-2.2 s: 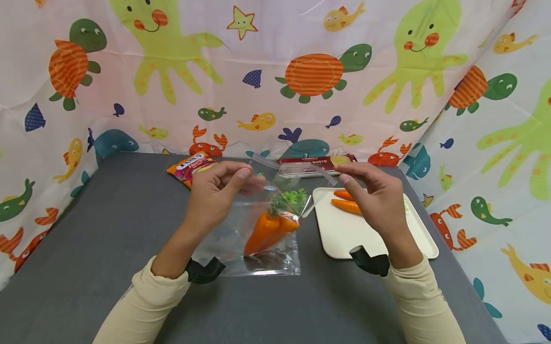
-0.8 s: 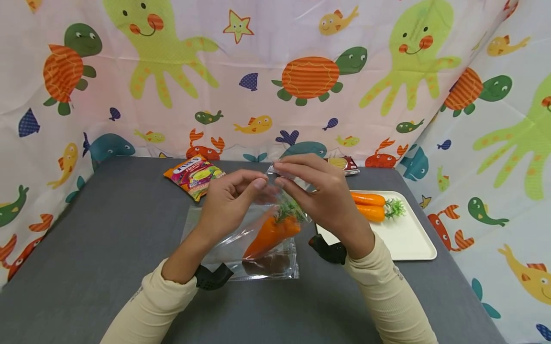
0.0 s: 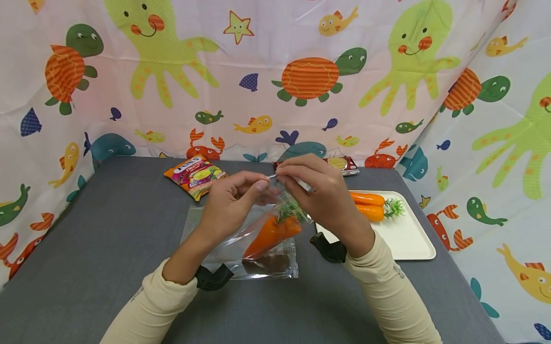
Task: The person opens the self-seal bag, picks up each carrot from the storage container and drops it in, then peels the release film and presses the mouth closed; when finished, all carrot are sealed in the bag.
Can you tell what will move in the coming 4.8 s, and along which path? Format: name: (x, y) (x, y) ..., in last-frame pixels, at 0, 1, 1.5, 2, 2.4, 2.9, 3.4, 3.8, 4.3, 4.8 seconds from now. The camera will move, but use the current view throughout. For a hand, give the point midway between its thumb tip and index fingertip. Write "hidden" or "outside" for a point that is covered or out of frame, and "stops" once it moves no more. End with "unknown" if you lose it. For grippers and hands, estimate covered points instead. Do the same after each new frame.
clear self-seal bag with two carrots: (271, 220) (271, 222) (271, 222) (272, 223) (273, 223) (273, 224) stops
left hand: (272, 185) (274, 186) (274, 185) (276, 186) (276, 186) (276, 186) (279, 187) (281, 191) (276, 186) (270, 183)
right hand: (280, 177) (279, 180) (279, 180) (283, 175) (284, 177) (285, 175) (289, 173) (299, 165) (313, 161) (321, 164)

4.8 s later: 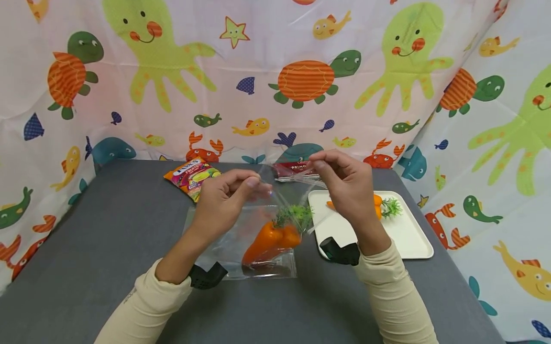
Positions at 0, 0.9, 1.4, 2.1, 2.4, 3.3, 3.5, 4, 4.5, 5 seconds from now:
clear self-seal bag with two carrots: (271, 225) (266, 219) (257, 214) (251, 213) (250, 211) (248, 212) (249, 212) (254, 210) (234, 208) (228, 215)
thin release film strip: (291, 176) (318, 173) (329, 175) (348, 177) (352, 178) (355, 182) (356, 181) (357, 181) (357, 228) (349, 238)
left hand: (264, 182) (244, 176) (226, 173) (210, 170) (204, 168) (205, 168) (203, 168) (205, 166) (213, 165) (205, 164)
right hand: (314, 163) (349, 157) (367, 159) (394, 163) (401, 165) (410, 168) (412, 169) (408, 173) (380, 189) (360, 216)

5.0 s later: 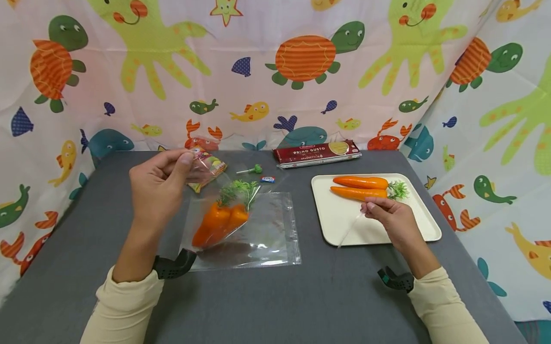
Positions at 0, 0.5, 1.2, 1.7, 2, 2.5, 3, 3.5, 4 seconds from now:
clear self-seal bag with two carrots: (226, 207) (235, 204) (239, 205) (240, 206) (239, 208) (240, 209) (240, 210) (247, 209) (256, 206)
thin release film strip: (353, 226) (350, 249) (362, 252) (338, 266) stops
left hand: (199, 155) (202, 154) (208, 156) (216, 159) (215, 159) (216, 162) (215, 162) (207, 162) (197, 163)
right hand: (365, 202) (374, 217) (395, 226) (389, 204) (356, 195) (302, 192) (286, 194) (292, 190) (304, 184)

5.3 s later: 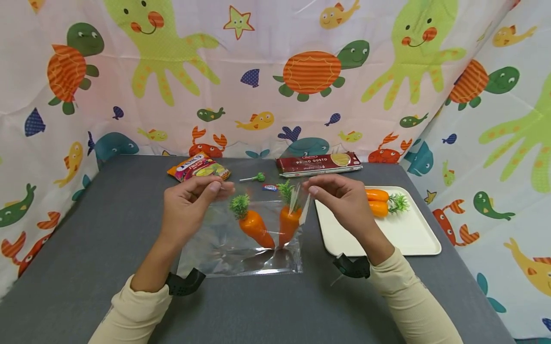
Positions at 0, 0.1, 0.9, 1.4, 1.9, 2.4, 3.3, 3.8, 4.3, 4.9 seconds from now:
clear self-seal bag with two carrots: (265, 215) (264, 215) (263, 219) (265, 229) (269, 235) (271, 234) (270, 227) (267, 226) stops
left hand: (225, 184) (224, 183) (220, 184) (219, 186) (221, 202) (219, 203) (220, 199) (217, 192) (235, 198) (242, 217)
right hand: (312, 186) (313, 185) (316, 186) (323, 190) (329, 198) (331, 199) (327, 185) (318, 189) (307, 199) (290, 218)

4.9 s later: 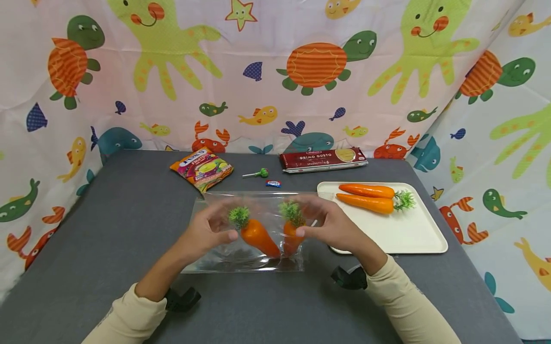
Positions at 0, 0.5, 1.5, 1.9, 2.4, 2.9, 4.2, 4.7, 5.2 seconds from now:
clear self-seal bag with two carrots: (267, 227) (267, 221) (209, 211) (183, 213) (151, 218) (131, 227) (127, 235) stops
left hand: (244, 215) (243, 211) (185, 189) (160, 193) (137, 199) (118, 210) (174, 177) (229, 204) (253, 226)
right hand: (293, 215) (290, 219) (236, 198) (212, 202) (181, 214) (175, 223) (223, 211) (257, 210) (287, 214)

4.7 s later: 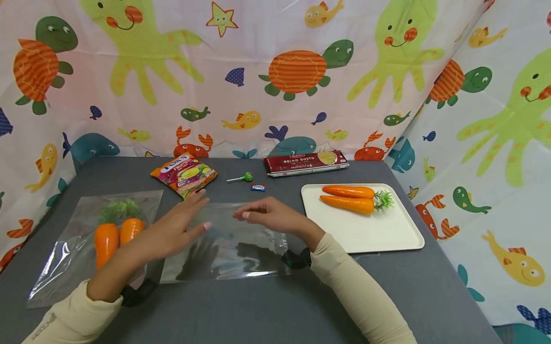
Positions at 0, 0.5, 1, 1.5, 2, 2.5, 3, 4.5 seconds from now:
left hand: (213, 209) (239, 230) (256, 237) (258, 233) (261, 240) (260, 242) (258, 236) (251, 234)
right hand: (242, 214) (273, 217) (278, 225) (278, 233) stops

